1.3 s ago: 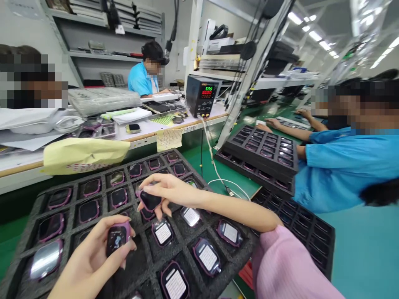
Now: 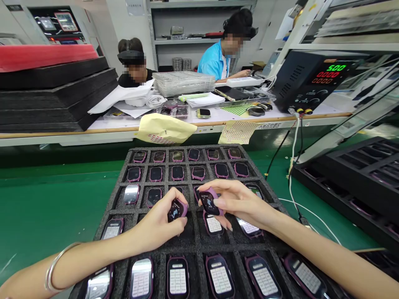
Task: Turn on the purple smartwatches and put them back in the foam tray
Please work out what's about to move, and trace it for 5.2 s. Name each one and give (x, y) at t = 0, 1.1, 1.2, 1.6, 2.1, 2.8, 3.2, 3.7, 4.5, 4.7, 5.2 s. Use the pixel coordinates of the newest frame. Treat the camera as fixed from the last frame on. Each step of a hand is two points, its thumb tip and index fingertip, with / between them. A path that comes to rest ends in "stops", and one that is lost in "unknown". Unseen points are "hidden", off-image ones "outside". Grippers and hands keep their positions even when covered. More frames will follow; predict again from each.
purple smartwatch: (177, 211) (175, 208) (174, 207) (171, 206) (181, 208) (182, 207) (182, 208) (182, 212) (177, 225) stops
purple smartwatch: (209, 202) (210, 196) (210, 196) (217, 197) (207, 198) (208, 201) (210, 201) (227, 189) (229, 181) stops
purple smartwatch: (198, 194) (198, 194) (198, 194) (198, 194) (198, 194) (198, 194) (198, 194) (198, 194) (197, 193) (192, 173) (185, 175)
purple smartwatch: (131, 194) (131, 194) (131, 194) (131, 194) (131, 194) (131, 194) (131, 194) (131, 194) (134, 192) (132, 189) (159, 179)
left hand: (183, 218)/(185, 208) (181, 214)/(182, 205) (181, 213)/(181, 203) (181, 212)/(177, 203) (182, 209)/(189, 196) (183, 212)/(190, 195) (187, 207)/(190, 197) (189, 214)/(190, 200) (134, 194)/(130, 189) (137, 189)/(135, 192) (167, 177)/(168, 177)
right hand: (214, 202)/(198, 190) (214, 195)/(201, 184) (214, 195)/(201, 184) (220, 196)/(206, 183) (208, 197)/(199, 186) (209, 202)/(200, 186) (210, 197)/(201, 185) (223, 200)/(215, 177) (193, 195)/(196, 193) (184, 177)/(184, 174) (187, 175)/(176, 161)

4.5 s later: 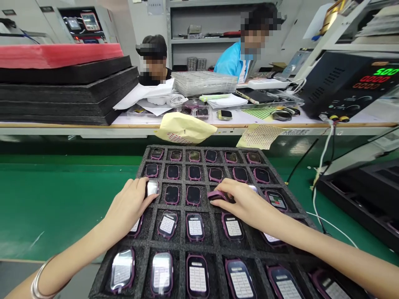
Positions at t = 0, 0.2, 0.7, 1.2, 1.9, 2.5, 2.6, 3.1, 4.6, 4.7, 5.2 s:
purple smartwatch: (217, 197) (214, 175) (208, 172) (205, 175) (204, 178) (204, 182) (203, 182) (204, 182) (203, 182) stops
purple smartwatch: (152, 189) (152, 185) (181, 177) (178, 184) (175, 182) (171, 180) (170, 179) (170, 180) (184, 188) (184, 188) (176, 191)
left hand: (154, 191)/(149, 185) (158, 187)/(154, 189) (192, 178)/(191, 178) (183, 191)/(185, 183) (183, 188)/(184, 178) (179, 186)/(182, 175) (178, 185)/(181, 174) (178, 187)/(182, 175) (184, 191)/(192, 181) (185, 191)/(191, 182) (184, 201)/(186, 191)
right hand: (213, 198)/(216, 196) (209, 180)/(206, 177) (213, 178)/(200, 163) (212, 182)/(196, 169) (209, 184)/(195, 173) (208, 188)/(195, 176) (207, 187)/(195, 175) (209, 187)/(196, 173) (207, 189)/(196, 175) (207, 189)/(196, 175) (205, 192)/(194, 182)

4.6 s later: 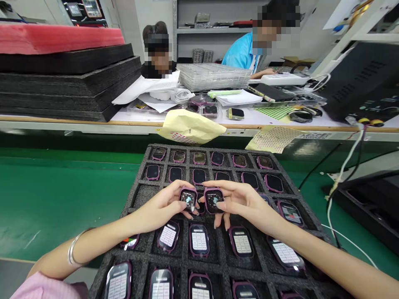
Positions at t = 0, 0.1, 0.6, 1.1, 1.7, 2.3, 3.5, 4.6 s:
purple smartwatch: (188, 199) (188, 199) (180, 202) (178, 200) (174, 196) (172, 197) (184, 198) (184, 200)
left hand: (188, 201)/(197, 190) (189, 201)/(197, 190) (188, 212)/(190, 200) (184, 208)/(191, 194) (181, 202)/(187, 188) (180, 201)/(185, 188) (188, 207)/(196, 186) (191, 199)/(194, 192)
right hand: (215, 202)/(202, 183) (215, 201)/(202, 182) (213, 206)/(199, 191) (214, 211)/(199, 191) (216, 208)/(201, 192) (217, 210)/(201, 193) (214, 203)/(200, 185) (214, 218)/(203, 188)

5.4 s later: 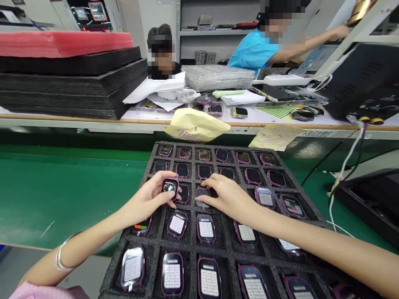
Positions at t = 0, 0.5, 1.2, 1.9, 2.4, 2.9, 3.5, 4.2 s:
purple smartwatch: (170, 188) (179, 188) (180, 195) (179, 194) (172, 193) (170, 192) (168, 191) (166, 190)
purple smartwatch: (203, 196) (201, 180) (191, 199) (194, 188) (198, 189) (197, 193) stops
left hand: (176, 191)/(179, 176) (187, 193)/(192, 176) (189, 204)/(191, 186) (187, 211)/(188, 186) (181, 199)/(182, 188) (177, 199)/(178, 190) (177, 198)/(176, 189) (176, 195)/(174, 188)
right hand: (199, 197)/(201, 189) (201, 178)/(195, 171) (188, 217)/(182, 187) (189, 201)/(183, 181) (201, 194)/(186, 177) (199, 198)/(185, 182) stops

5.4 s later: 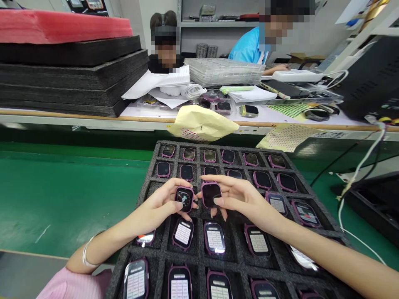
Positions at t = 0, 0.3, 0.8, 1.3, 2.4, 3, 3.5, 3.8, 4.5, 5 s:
purple smartwatch: (183, 199) (181, 199) (174, 206) (174, 201) (175, 201) (172, 200) (175, 196) (182, 196) (183, 198) (173, 200)
purple smartwatch: (211, 195) (210, 194) (208, 205) (209, 202) (211, 205) (213, 201) (209, 196) (212, 193) (213, 196) (210, 204)
left hand: (187, 203)/(193, 187) (189, 206)/(190, 189) (181, 213)/(181, 200) (182, 209)/(181, 196) (183, 208)/(182, 197) (182, 205)/(179, 194) (186, 199)/(184, 186) (184, 195)/(190, 183) (190, 203)/(191, 185) (186, 207)/(183, 198)
right hand: (212, 198)/(200, 176) (210, 197)/(198, 176) (210, 208)/(195, 188) (210, 204)/(195, 185) (211, 208)/(196, 191) (214, 202)/(198, 183) (215, 198)/(199, 178) (212, 197)/(200, 176) (209, 197)/(199, 176) (211, 211)/(195, 188)

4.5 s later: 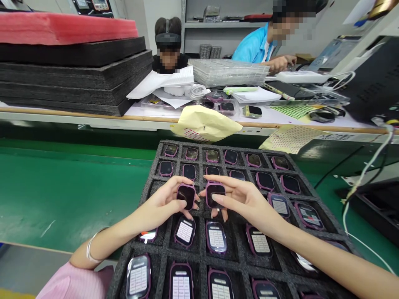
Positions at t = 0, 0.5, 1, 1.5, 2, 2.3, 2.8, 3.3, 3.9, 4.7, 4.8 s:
purple smartwatch: (186, 197) (176, 198) (177, 199) (175, 198) (175, 198) (173, 197) (177, 193) (185, 195) (179, 197) stops
purple smartwatch: (216, 195) (212, 203) (215, 207) (215, 204) (216, 203) (217, 201) (210, 200) (214, 198) (211, 199) (213, 208) (213, 207)
left hand: (192, 201)/(194, 184) (188, 206)/(185, 197) (185, 207)/(184, 196) (183, 204)/(183, 195) (183, 207)/(183, 196) (184, 203)/(182, 194) (191, 201)/(187, 186) (188, 201)/(195, 182) (191, 207)/(188, 192) (186, 209)/(186, 200) (187, 208)/(187, 198)
right hand: (212, 196)/(202, 176) (213, 210)/(197, 187) (214, 212)/(197, 191) (215, 208)/(198, 189) (216, 207)/(198, 186) (216, 205)/(199, 185) (214, 202)/(198, 181) (214, 201)/(201, 181) (215, 198)/(200, 182) (213, 213)/(199, 193) (213, 213)/(199, 192)

